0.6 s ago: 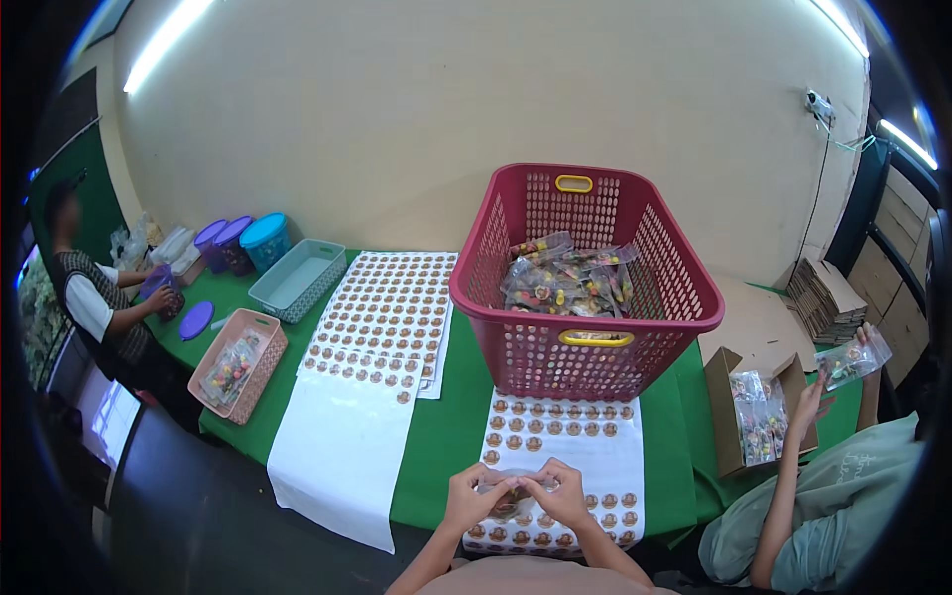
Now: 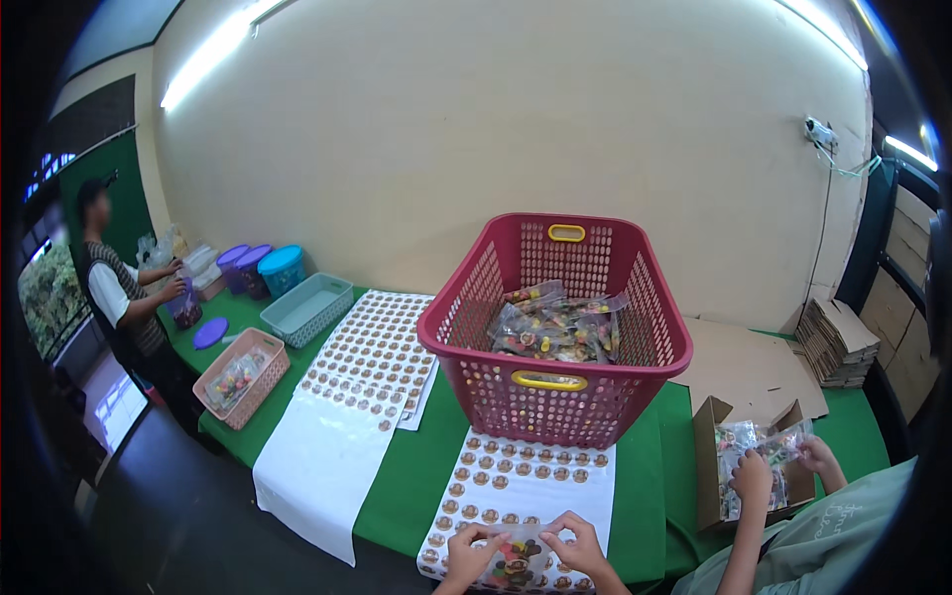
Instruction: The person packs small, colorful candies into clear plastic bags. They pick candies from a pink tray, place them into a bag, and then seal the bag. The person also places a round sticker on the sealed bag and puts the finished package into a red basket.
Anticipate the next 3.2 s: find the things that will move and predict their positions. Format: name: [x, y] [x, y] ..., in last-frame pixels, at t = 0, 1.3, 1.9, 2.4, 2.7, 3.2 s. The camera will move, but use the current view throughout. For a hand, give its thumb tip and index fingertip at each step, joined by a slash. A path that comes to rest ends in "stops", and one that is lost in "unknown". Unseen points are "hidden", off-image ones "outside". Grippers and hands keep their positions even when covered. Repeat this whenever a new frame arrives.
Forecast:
clear plastic bag of colorful candies: [518, 559] [427, 551] [482, 554] [528, 559] [520, 550] [500, 521]
left hand: [500, 537]/[490, 532] [425, 527]/[415, 521] [475, 539]/[479, 528] [518, 552]/[517, 543] [502, 528]/[491, 515] [485, 512]/[489, 504]
right hand: [544, 535]/[551, 535] [455, 539]/[468, 539] [507, 526]/[511, 513] [543, 542]/[551, 548] [549, 516]/[539, 521] [509, 514]/[509, 504]

